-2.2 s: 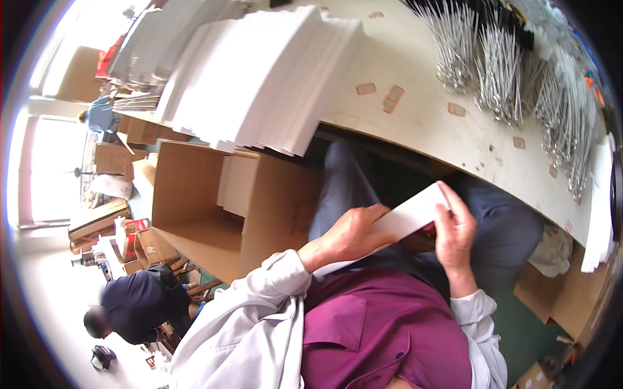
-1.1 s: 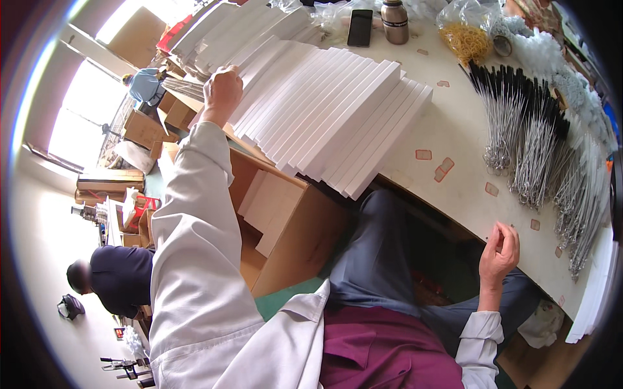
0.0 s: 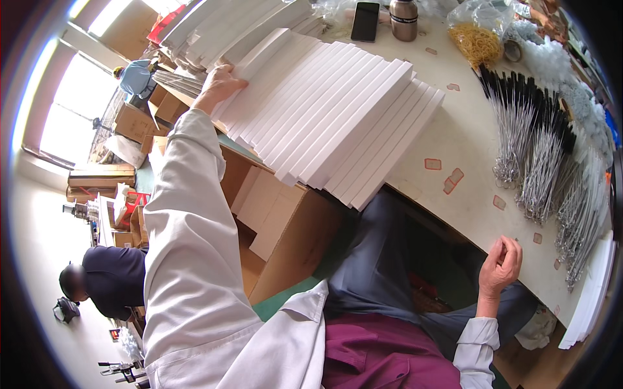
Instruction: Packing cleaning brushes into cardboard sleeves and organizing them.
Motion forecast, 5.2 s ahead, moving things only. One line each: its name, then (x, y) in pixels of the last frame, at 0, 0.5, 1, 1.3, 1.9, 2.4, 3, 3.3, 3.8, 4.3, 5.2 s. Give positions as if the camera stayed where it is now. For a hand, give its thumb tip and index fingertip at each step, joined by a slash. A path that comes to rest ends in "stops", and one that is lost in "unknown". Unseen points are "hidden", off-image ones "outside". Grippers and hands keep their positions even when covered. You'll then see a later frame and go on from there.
long white cardboard sleeve: (248, 66) (254, 62) (313, 84) stops
long white cardboard sleeve: hidden hidden hidden hidden (590, 288) (590, 290) (598, 288) (524, 251) (483, 246) (463, 239) (473, 241)
left hand: (245, 84)/(235, 72) (249, 81)/(236, 68) (267, 67)/(264, 41) (453, 211)/(462, 194) (462, 194)/(468, 184) (464, 195)/(469, 187) (472, 207)/(478, 197) (493, 290)/(524, 272) (487, 270)/(517, 255) (485, 262)/(503, 251) (488, 269)/(510, 259)
right hand: (502, 240)/(504, 237) (501, 242)/(503, 239) (496, 245)/(499, 244) (535, 274)/(540, 271) (561, 332)/(573, 329) (562, 332)/(572, 333) (563, 334)/(577, 332) (520, 321)/(548, 299) (510, 300)/(534, 283) (497, 287)/(510, 278) (522, 292)/(507, 287)

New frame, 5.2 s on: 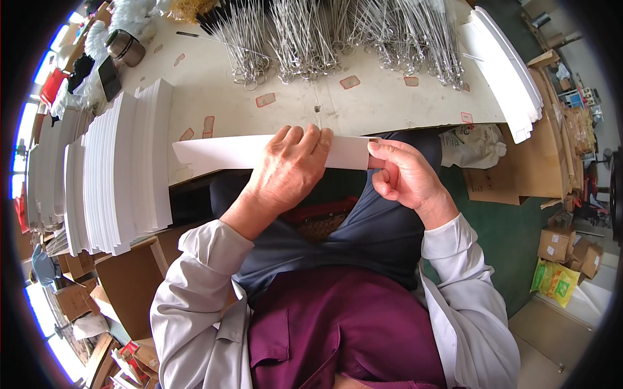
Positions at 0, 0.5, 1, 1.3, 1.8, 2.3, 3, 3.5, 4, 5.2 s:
long white cardboard sleeve: (277, 152) (289, 155) (294, 153) (297, 128) (300, 126) (300, 130) (294, 178) (292, 194) (293, 199) (298, 205)
left hand: (317, 159)/(327, 129) (327, 162)/(331, 130) (315, 169)/(316, 130) (288, 149)/(283, 108) (305, 144)/(288, 107) (256, 164)/(231, 122) (302, 196)/(290, 159) (308, 207)/(287, 184) (305, 215)/(286, 184) (320, 210)/(304, 177)
right hand: (376, 143)/(359, 152) (346, 166)/(345, 125) (343, 163)/(338, 126) (350, 137)/(344, 98) (349, 139)/(343, 100) (358, 141)/(365, 92) (331, 165)/(315, 147) (348, 171)/(356, 149) (331, 188)/(334, 169) (321, 198)/(322, 196)

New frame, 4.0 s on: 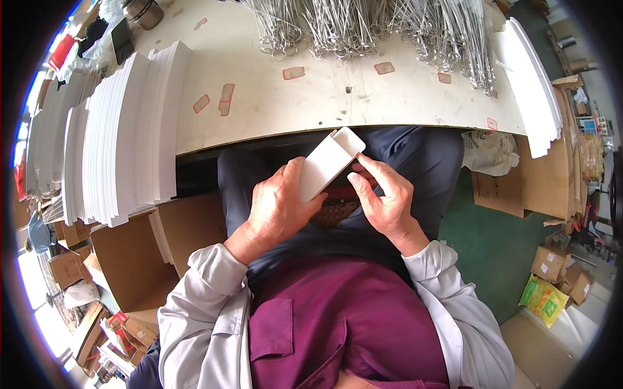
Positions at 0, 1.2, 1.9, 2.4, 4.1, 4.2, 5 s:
long white cardboard sleeve: (310, 181) (315, 187) (315, 198) (320, 204) (320, 206) (320, 206) (316, 202)
left hand: (320, 199)/(303, 164) (337, 195)/(324, 158) (335, 199)/(319, 176) (338, 206)/(321, 167) (341, 210)/(321, 186) (340, 210)/(320, 186) (329, 204)/(314, 178)
right hand: (352, 174)/(359, 155) (340, 183)/(340, 181) (331, 194)/(329, 176) (323, 187)/(323, 185) (335, 178)/(338, 189) (335, 178)/(338, 190) (321, 199)/(324, 172)

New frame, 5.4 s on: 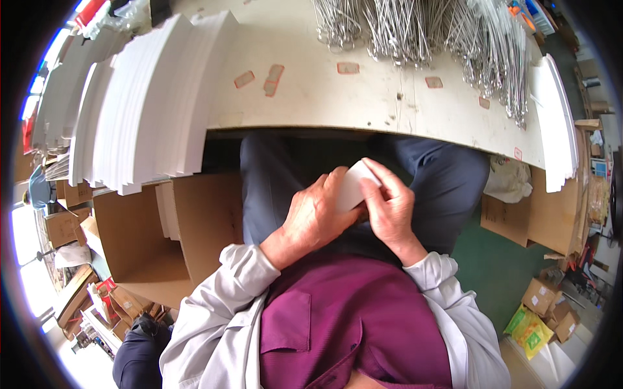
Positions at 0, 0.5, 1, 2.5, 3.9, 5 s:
long white cardboard sleeve: (343, 196) (248, 99) (421, 17) stops
bunch of black-bristled brushes: hidden hidden (350, 5) outside (444, 100) (482, 94)
left hand: (353, 207)/(343, 171) (273, 86)/(240, 85) (358, 49)/(349, 37) outside/(333, 6) (384, 156)/(380, 164) (429, 50)/(423, 47)
right hand: (365, 179)/(367, 159) (410, 102)/(414, 97) (408, 105)/(409, 102) (362, 37)/(367, 12) (462, 75)/(425, 63) (481, 96)/(461, 90)

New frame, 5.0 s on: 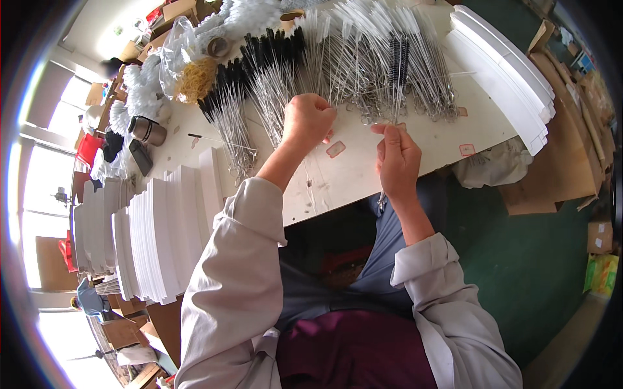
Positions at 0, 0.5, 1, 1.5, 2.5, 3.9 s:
bunch of black-bristled brushes: (392, 122) (393, 120) (376, 71) (377, 78) (303, 194) (310, 222)
bunch of white-bristled brushes: (337, 78) (338, 60) (342, 60) (322, 78) (298, 219) (317, 227)
left hand: (331, 113)/(328, 112) (329, 84)/(327, 86) (325, 81)/(321, 86) (232, 70)/(244, 82) (223, 174)/(223, 178) (241, 227)/(229, 215)
right hand: (390, 126)/(372, 133) (390, 127)/(371, 133) (372, 62)/(358, 75) (371, 69)/(361, 81) (311, 204)/(304, 224) (317, 229)/(317, 243)

